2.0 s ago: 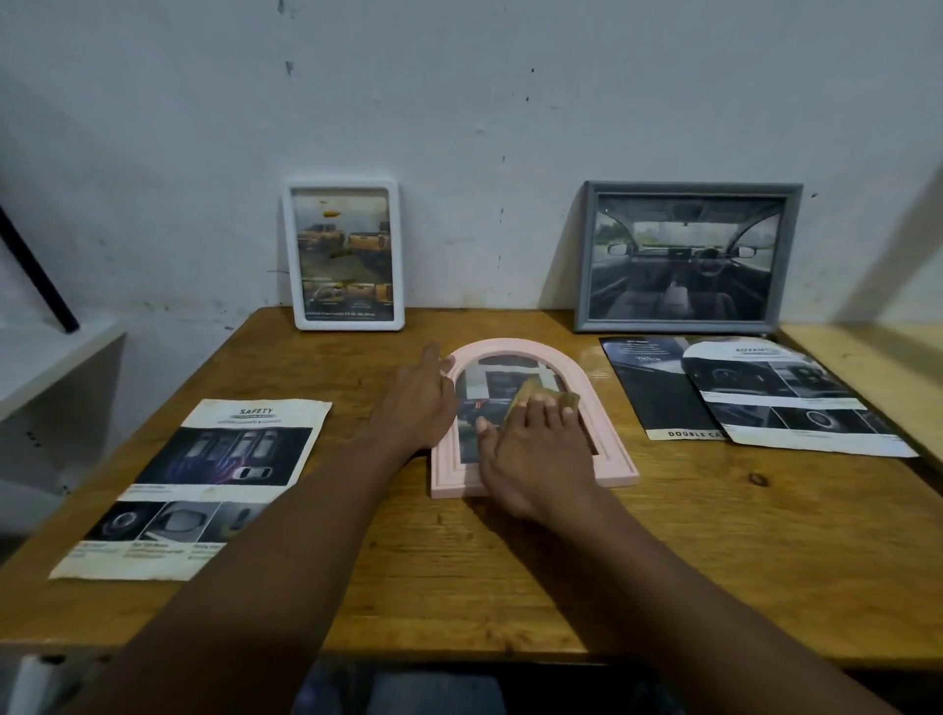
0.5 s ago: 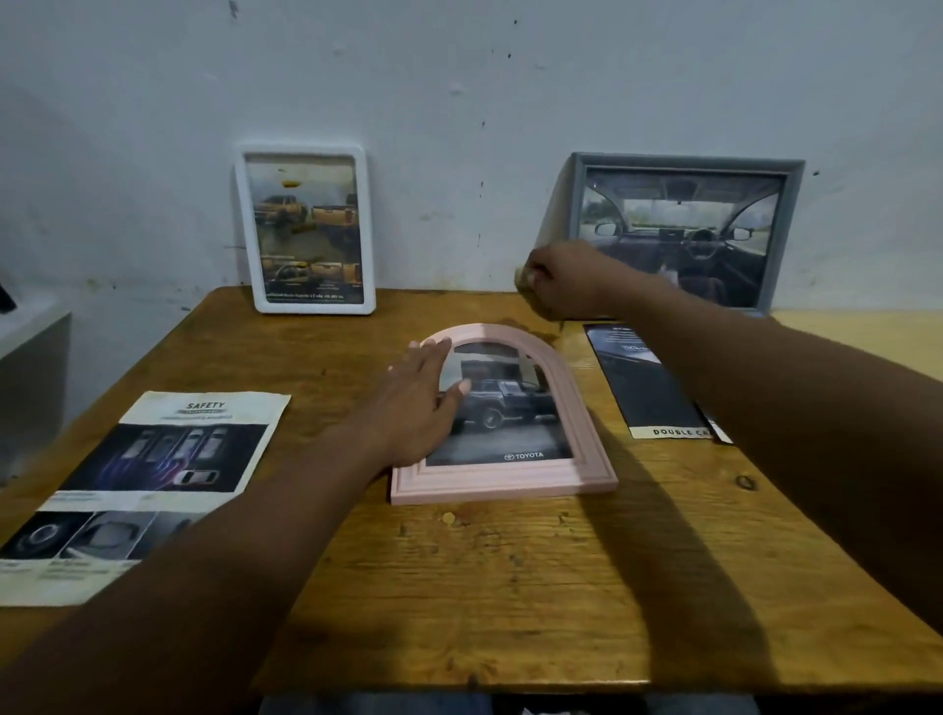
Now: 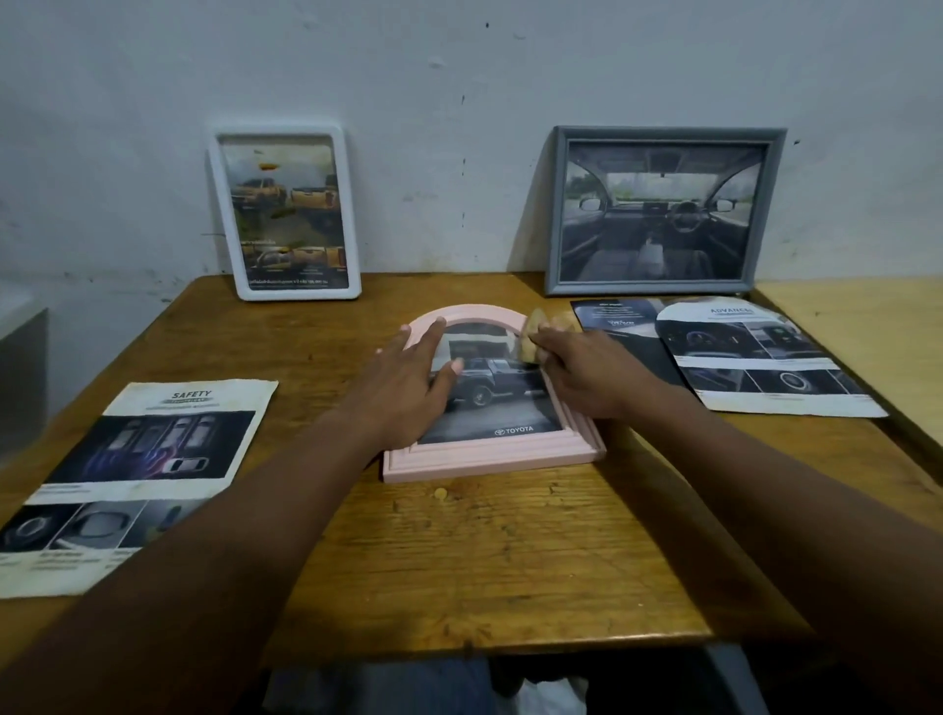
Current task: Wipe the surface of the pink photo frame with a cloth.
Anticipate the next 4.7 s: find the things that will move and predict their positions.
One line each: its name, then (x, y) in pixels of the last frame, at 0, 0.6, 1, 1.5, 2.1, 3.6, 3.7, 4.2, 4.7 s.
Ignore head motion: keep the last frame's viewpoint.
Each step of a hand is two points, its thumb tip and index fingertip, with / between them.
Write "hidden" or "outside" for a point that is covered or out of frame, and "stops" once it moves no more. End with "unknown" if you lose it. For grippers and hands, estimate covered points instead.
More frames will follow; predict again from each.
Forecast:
brown cloth: (539, 333) (530, 438) (477, 469) (473, 453) (434, 361) (456, 332) (452, 333) (507, 323) (657, 406)
left hand: (460, 361)/(443, 317) (454, 352)/(438, 308) (431, 333)/(414, 299) (468, 477)/(473, 415) (439, 366)/(413, 327) (429, 339)/(428, 294) (424, 349)/(420, 305) (438, 354)/(436, 305) (478, 406)/(469, 350)
right hand: (542, 353)/(530, 338) (505, 477)/(501, 442) (520, 364)/(501, 352) (526, 374)/(531, 356) (521, 378)/(527, 349) (459, 344)/(452, 312) (450, 348)/(444, 318) (504, 300)/(504, 304) (681, 403)/(666, 397)

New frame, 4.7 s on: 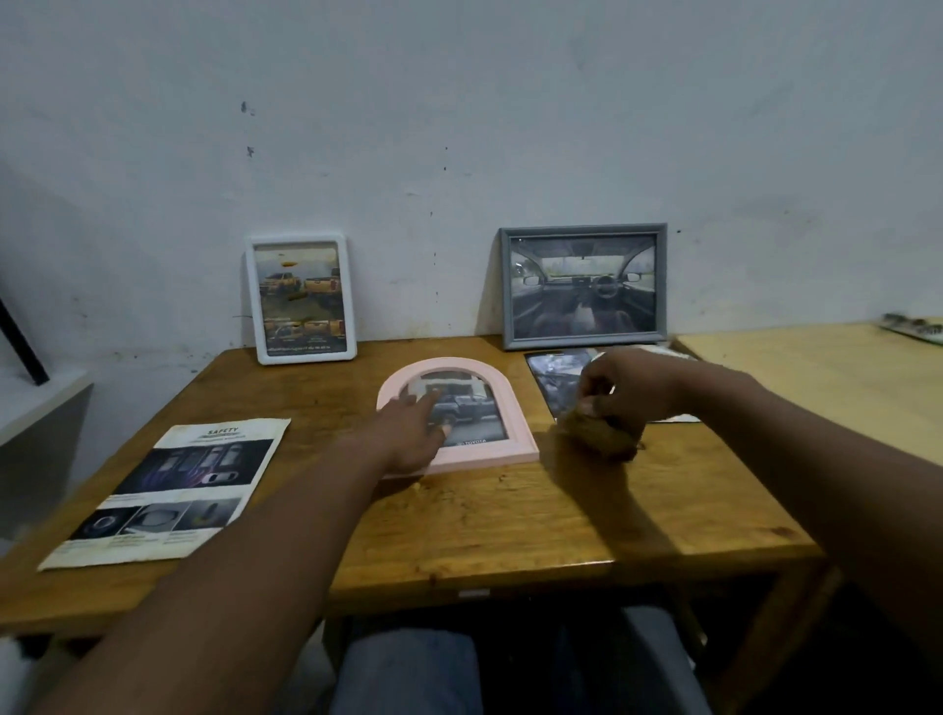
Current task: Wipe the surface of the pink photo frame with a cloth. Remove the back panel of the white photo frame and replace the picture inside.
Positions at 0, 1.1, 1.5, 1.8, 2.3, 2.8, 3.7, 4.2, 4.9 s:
pink arched photo frame: (454, 410) (451, 407) (441, 327) (435, 295) (429, 279) stops
brown cloth: (597, 431) (587, 492) stops
white photo frame: (301, 299) (301, 299) (301, 299) (301, 299) (301, 299) (301, 299) (304, 296) (305, 301) (408, 352)
double cab car picture: (301, 299) (301, 299) (301, 299) (301, 299) (301, 299) (301, 299) (305, 297) (307, 304) (410, 354)
left hand: (446, 427)/(440, 387) (415, 391)/(401, 368) (408, 330)/(381, 294) (406, 321)/(375, 275) (405, 309)/(374, 265) (417, 312)/(386, 266) (314, 315)/(284, 273) (294, 323)/(249, 289) (360, 361)/(349, 336)
right hand: (584, 404)/(575, 402) (476, 380)/(495, 377) (482, 319)/(496, 293) (475, 315)/(487, 283) (463, 299)/(473, 268) (454, 307)/(467, 271) (343, 300)/(345, 265) (329, 316)/(333, 277) (451, 337)/(452, 298)

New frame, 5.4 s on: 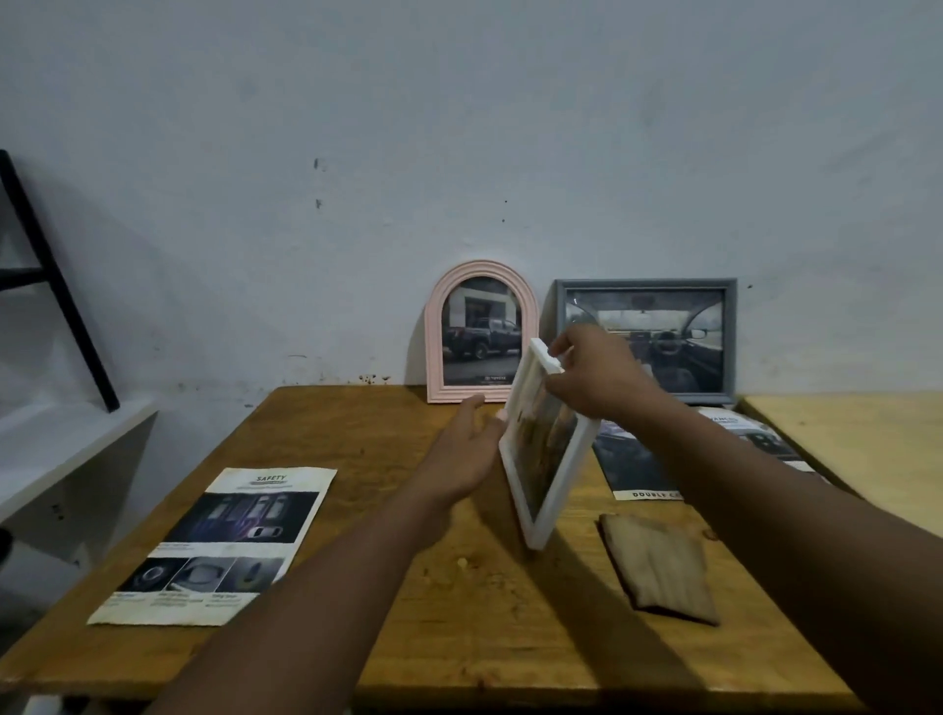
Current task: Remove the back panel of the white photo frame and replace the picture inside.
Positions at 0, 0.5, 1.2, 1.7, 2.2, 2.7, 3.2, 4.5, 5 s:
white photo frame: (545, 439) (459, 471) (499, 497) (501, 495) (498, 492) (494, 485) (485, 479) stops
brown frame back panel: hidden (454, 466) (496, 488) (495, 482) (490, 470) (486, 457) (483, 441) (618, 458) (607, 459)
double cab car picture: (545, 439) hidden hidden hidden hidden hidden hidden (472, 473) (479, 478)
left hand: (504, 409)/(491, 390) (420, 367)/(405, 364) (474, 451)/(455, 423) (474, 443)/(440, 426) (469, 434)/(435, 405) (479, 444)/(431, 397) (479, 423)/(457, 394) (587, 449)/(569, 397) (449, 453)/(430, 417)
right hand: (544, 380)/(547, 344) (477, 426)/(484, 409) (509, 451)/(525, 431) (507, 436)/(530, 418) (523, 416)/(538, 395) (508, 418)/(528, 398) (510, 423)/(520, 388) (607, 435)/(612, 403) (496, 456)/(508, 415)

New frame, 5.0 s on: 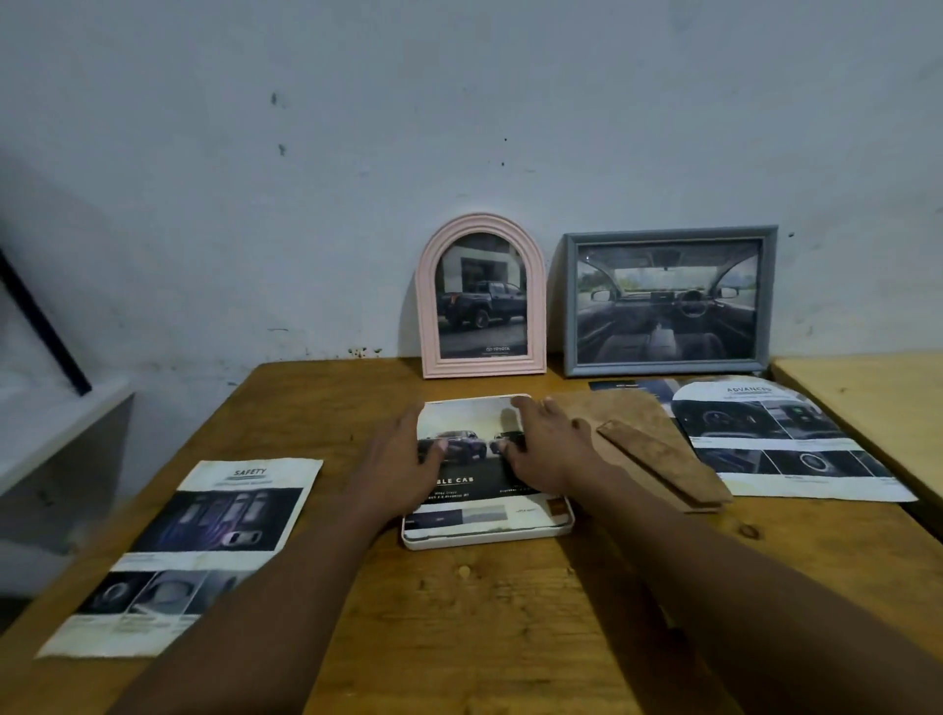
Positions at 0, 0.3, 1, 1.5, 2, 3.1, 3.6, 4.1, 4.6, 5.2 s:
double cab car picture: (480, 466) (479, 465) (529, 422) (785, 434) (776, 451) stops
safety brochure picture: (192, 551) (192, 551) (192, 551) (192, 551) (192, 551) (192, 551) (192, 551) (254, 533) (269, 529) (422, 420)
left hand: (447, 439)/(425, 398) (445, 439)/(425, 399) (496, 407)/(474, 355) (736, 421)/(719, 385) (743, 452)/(726, 429) (431, 451)/(413, 416) (391, 444)/(373, 412) (189, 528)/(179, 497) (196, 514)/(174, 471) (362, 411)/(351, 373)
right hand: (500, 441)/(512, 393) (496, 437)/(504, 386) (559, 360)/(557, 317) (780, 375)/(765, 359) (773, 433)/(765, 399) (502, 445)/(495, 407) (456, 438)/(458, 401) (251, 523)/(277, 458) (261, 514)/(290, 448) (436, 387)/(426, 344)

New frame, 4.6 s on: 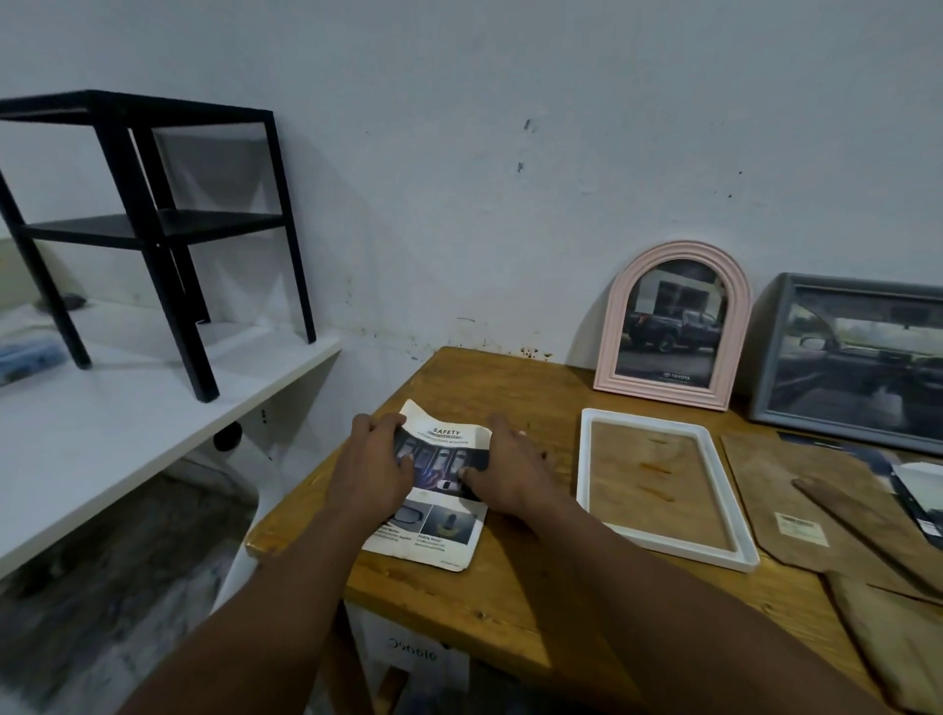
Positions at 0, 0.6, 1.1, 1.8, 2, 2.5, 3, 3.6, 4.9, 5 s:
brown frame back panel: (825, 506) (825, 506) (825, 506) (825, 506) (825, 506) (809, 501) (787, 455) (666, 477) (675, 485) (674, 485)
safety brochure picture: (433, 488) (584, 428) (624, 484) (621, 491) (620, 490) (622, 485) (626, 489) hidden hidden hidden
left hand: (410, 453)/(398, 414) (564, 402)/(559, 367) (620, 454)/(620, 406) (615, 466)/(611, 438) (614, 468)/(610, 429) (643, 459)/(629, 422) (640, 448)/(630, 423) (621, 425)/(612, 400) (618, 426)/(612, 410) (619, 427)/(614, 411)
right hand: (460, 468)/(486, 420) (638, 396)/(635, 355) (682, 452)/(677, 423) (666, 479)/(675, 447) (669, 472)/(676, 439) (798, 492)/(813, 472) (792, 448)/(782, 442) (658, 473)/(658, 443) (707, 449)/(722, 433) (699, 452)/(716, 434)

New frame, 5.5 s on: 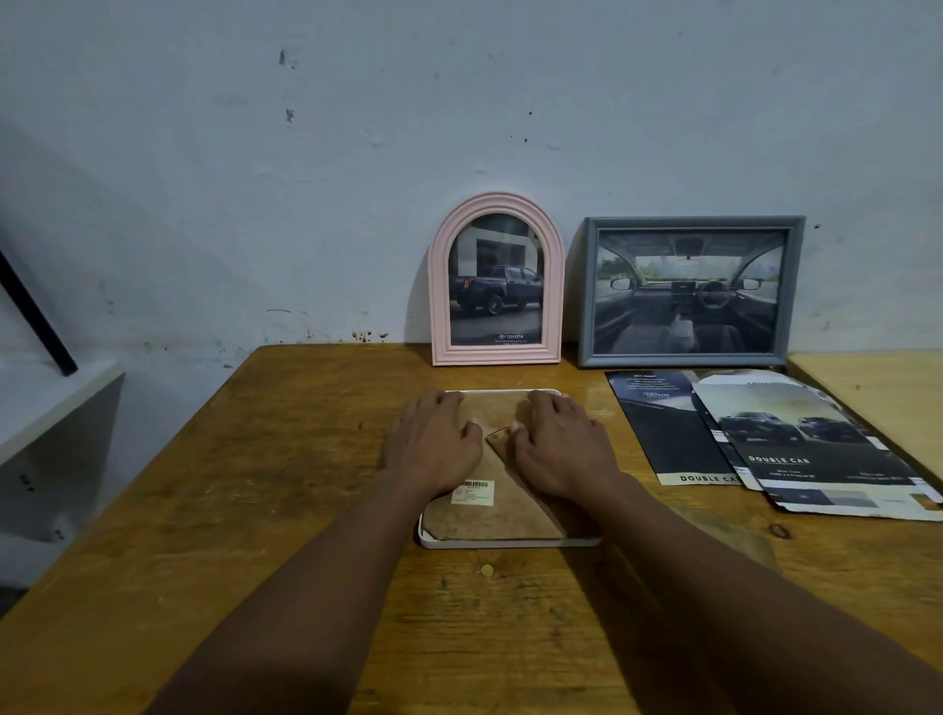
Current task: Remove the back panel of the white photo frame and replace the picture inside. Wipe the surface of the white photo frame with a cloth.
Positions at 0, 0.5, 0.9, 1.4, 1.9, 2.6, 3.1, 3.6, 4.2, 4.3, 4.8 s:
brown cloth: (729, 541) (729, 541) (729, 541) (729, 541) (729, 541) (729, 541) (737, 580) (745, 619) (664, 504) (609, 455) hidden
white photo frame: (505, 467) (505, 467) (505, 467) (504, 463) (526, 434) (500, 471) (524, 470) stops
brown frame back panel: (504, 464) (505, 464) (501, 463) (504, 460) (524, 432) hidden hidden hidden hidden hidden hidden
safety brochure picture: hidden hidden hidden hidden hidden (498, 468) (523, 469) stops
left hand: (476, 417)/(462, 391) (481, 421)/(460, 387) (478, 422)/(462, 384) (475, 421)/(443, 397) (492, 405)/(470, 375) (443, 407)/(437, 405) (481, 449)/(461, 418) (512, 487)/(475, 440) (464, 436)/(450, 403) (458, 422)/(441, 379) (466, 394)/(444, 351)
right hand: (512, 421)/(531, 393) (514, 416)/(529, 391) (521, 420)/(533, 411) (526, 418)/(543, 404) (590, 344)/(586, 341) (534, 433)/(556, 399) (544, 416)/(549, 387) (661, 555)/(654, 495) (629, 447)/(617, 411) (581, 410)/(572, 380) (484, 447)/(461, 400)

